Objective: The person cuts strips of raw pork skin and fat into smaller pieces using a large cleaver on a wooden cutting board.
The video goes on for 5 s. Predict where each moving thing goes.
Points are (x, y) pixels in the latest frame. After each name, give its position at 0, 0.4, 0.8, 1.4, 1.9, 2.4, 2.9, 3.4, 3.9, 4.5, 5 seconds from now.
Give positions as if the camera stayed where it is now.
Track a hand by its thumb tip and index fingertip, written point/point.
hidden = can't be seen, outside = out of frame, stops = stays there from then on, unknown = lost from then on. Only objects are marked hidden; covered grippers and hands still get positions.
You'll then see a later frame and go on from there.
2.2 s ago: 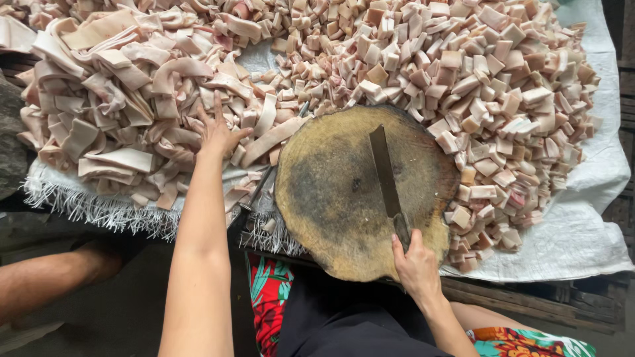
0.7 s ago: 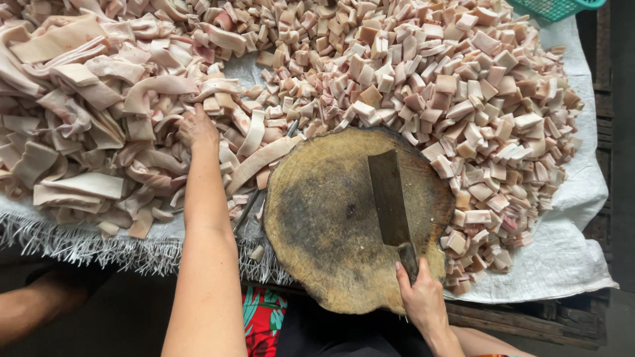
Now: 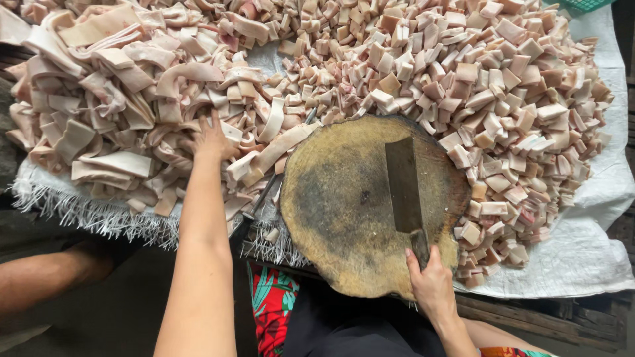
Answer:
bunch of curled pork skin strips: (233, 149) (233, 140) (244, 164) (339, 187) (334, 184) (334, 184) (334, 184) hidden hidden hidden hidden
bunch of pink pork skin strips: hidden hidden hidden (197, 161) (201, 143) (202, 138) (309, 158) (322, 177) stops
bunch of long pork skin strips: (276, 135) (276, 135) (276, 135) (276, 135) (276, 135) (276, 135) (276, 135) (276, 135) (268, 121) (243, 139) (268, 132)
left hand: (237, 150)/(212, 112) (239, 135)/(221, 123) (249, 162)/(243, 153) (355, 189)/(327, 144) (222, 135)/(180, 149) (228, 143)/(207, 138) (353, 170)/(309, 107) (281, 149)/(261, 102) (280, 130)/(265, 99) (250, 147)/(236, 128) (295, 126)/(274, 89)

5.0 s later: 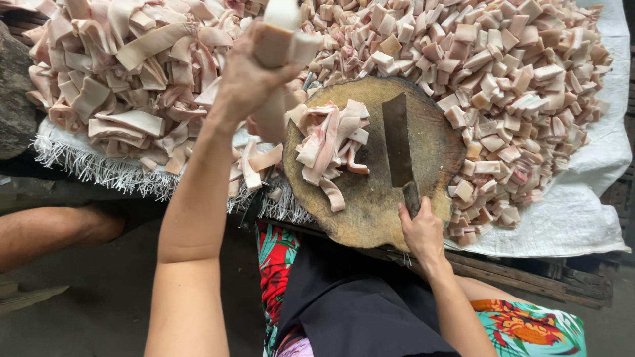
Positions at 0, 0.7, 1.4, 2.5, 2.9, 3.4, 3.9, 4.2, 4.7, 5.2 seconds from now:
large cleaver: (399, 152) (415, 168) (410, 170) (415, 170) (414, 170) (412, 171) (430, 179) (444, 190) (449, 195) (493, 202)
bunch of long pork skin strips: (279, 52) (343, 128) (343, 153) stops
bunch of short pork skin pieces: (252, 165) (252, 165) (255, 144) (329, 115) stops
small ragged pork scraps: hidden hidden hidden hidden (266, 146) (253, 142) (396, 170) (413, 186) (413, 186) (471, 139)
left hand: (302, 69)/(283, 35) (366, 149)/(353, 104) (273, 148)/(254, 133) (363, 148)/(362, 115) (266, 177)/(275, 146) (258, 151)/(253, 145) (389, 187)/(393, 167) (381, 178)/(382, 168) (389, 182)/(377, 159) (461, 155)/(469, 116)
right hand: (400, 203)/(417, 201) (413, 221)/(430, 224) (410, 222)/(429, 218) (414, 223)/(431, 220) (413, 223)/(431, 223) (412, 223)/(429, 223) (429, 236)/(438, 236) (436, 242)/(446, 246) (434, 242)/(442, 244) (468, 256)/(469, 256)

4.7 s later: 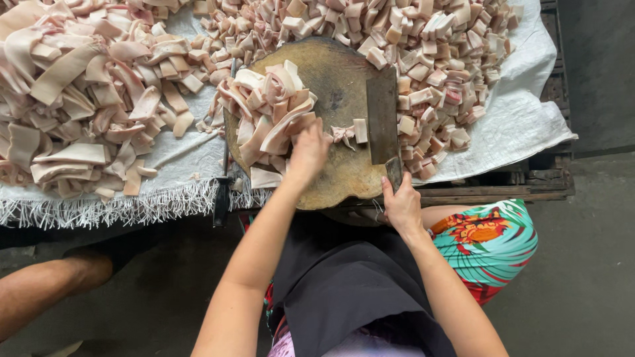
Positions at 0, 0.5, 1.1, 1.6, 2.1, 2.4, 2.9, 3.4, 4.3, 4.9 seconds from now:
large cleaver: (384, 129) (424, 122) (352, 167) (392, 127) (381, 127) (395, 87) (407, 117) (401, 57) (366, 98) (380, 129)
small ragged pork scraps: (347, 133) (384, 68) hidden hidden hidden hidden hidden hidden hidden hidden
red-tipped pork skin strip: hidden hidden (302, 121) (304, 119) (313, 114) (339, 87) (362, 120) (356, 115) (347, 119) hidden
left hand: (331, 136)/(315, 118) (388, 89)/(382, 48) (287, 145)/(285, 128) (287, 137)/(291, 135) (309, 129)/(299, 124) (333, 100)/(334, 96) (356, 122)/(351, 111) (348, 114)/(345, 110) (348, 115)/(346, 110) (314, 163)/(302, 140)
right hand: (383, 177)/(393, 177) (414, 180)/(418, 180) (388, 208)/(396, 202) (415, 180)/(423, 175) (394, 180)/(407, 176) (415, 135)/(426, 133) (411, 168)/(423, 163) (405, 143)/(417, 136) (382, 147)/(393, 146) (399, 179)/(410, 175)

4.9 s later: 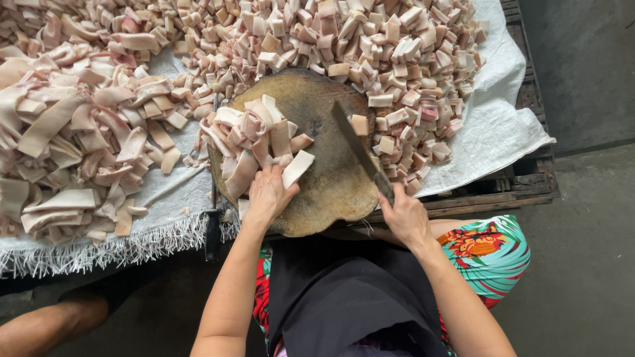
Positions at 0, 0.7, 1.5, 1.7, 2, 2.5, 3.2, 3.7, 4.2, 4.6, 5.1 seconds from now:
large cleaver: (357, 149) (376, 72) (336, 120) (348, 117) (383, 83) (346, 117) (340, 89) (332, 117) (338, 156) (366, 128) (364, 99)
flat white pork skin strip: (292, 172) (330, 131) (321, 137) (317, 141) (322, 137) (314, 141) (322, 138) (315, 141) hidden hidden hidden
narrow pink pork skin strip: hidden hidden hidden hidden hidden hidden hidden hidden (294, 147) (317, 118) (329, 142)
left hand: (297, 187)/(283, 166) (315, 142)/(309, 136) (316, 145)/(310, 140) (315, 146)/(309, 141) (314, 145)/(309, 141) (314, 145)/(311, 138) (322, 141)/(321, 133) (311, 146)/(313, 130) (298, 155)/(291, 144) (317, 129)/(322, 122) (316, 149)/(310, 132)
right hand: (380, 195)/(391, 190) (387, 153)/(399, 142) (353, 166)/(369, 162) (367, 166)/(375, 173) (388, 152)/(394, 152) (366, 166)/(378, 156) (362, 159)/(372, 158) (355, 170)/(365, 164) (364, 200)/(377, 199) (377, 178)/(390, 174) (377, 164)/(389, 162)

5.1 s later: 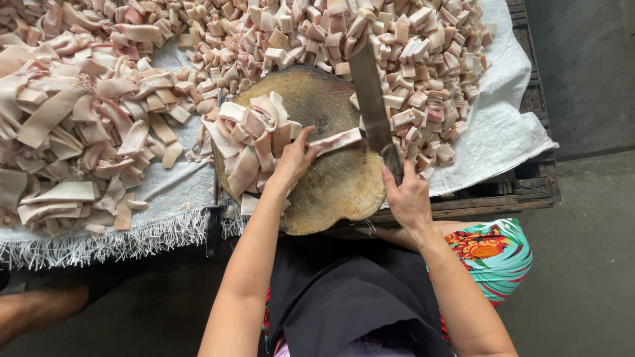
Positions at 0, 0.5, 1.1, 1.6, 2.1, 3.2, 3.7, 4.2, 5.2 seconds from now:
large cleaver: (371, 101) (349, 116) (336, 114) (324, 124) (345, 178) (367, 133) (369, 130) (368, 133) (345, 74)
long pale pork skin strip: hidden hidden hidden hidden (282, 171) (323, 160) (320, 165) (324, 155) (310, 159)
left hand: (320, 149)/(314, 132) (312, 145)/(309, 142) (317, 144)/(314, 141) (317, 146)/(316, 142) (279, 130)/(279, 126) (324, 174)/(329, 167) (324, 119)/(324, 92) (308, 161)/(298, 154) (299, 162)/(292, 160)
right hand: (383, 167)/(394, 165) (367, 164)/(379, 162) (359, 168)/(370, 163) (349, 174)/(363, 175) (377, 220)/(387, 212) (383, 182)/(401, 169) (384, 182)/(399, 170) (383, 180)/(395, 177) (364, 167)/(376, 165)

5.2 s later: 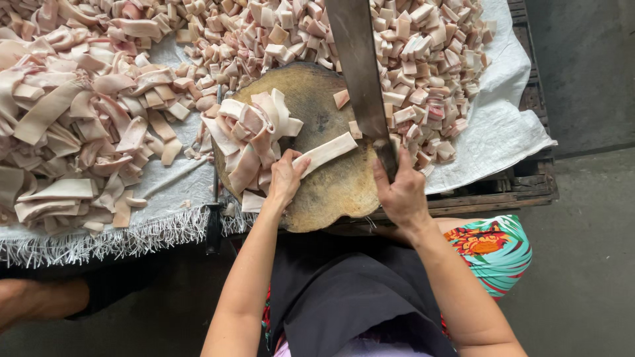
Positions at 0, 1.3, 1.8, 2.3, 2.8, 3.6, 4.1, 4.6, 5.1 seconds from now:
large cleaver: (359, 71) (339, 127) (364, 72) (373, 68) (355, 101) (356, 112) (362, 150) (375, 139) (356, 94)
long pale pork skin strip: (319, 156) (321, 153) (330, 149) (337, 148) (339, 148) (336, 152) hidden hidden hidden
short ragged pork skin strip: hidden hidden hidden hidden hidden hidden (268, 101) (338, 151) (336, 152)
left hand: (308, 159)/(300, 157) (320, 148)/(310, 146) (321, 148)/(316, 145) (327, 146)/(322, 143) (330, 144)/(330, 141) (305, 143)/(314, 123) (281, 99)/(273, 93) (327, 151)/(317, 151) (322, 159)/(316, 156)
right hand: (376, 165)/(387, 163) (357, 175)/(373, 175) (378, 163)/(389, 161) (385, 157)/(394, 156) (373, 169)/(384, 168) (377, 179)/(385, 175) (386, 196)/(399, 195) (387, 186)/(396, 193) (373, 175)/(384, 171)

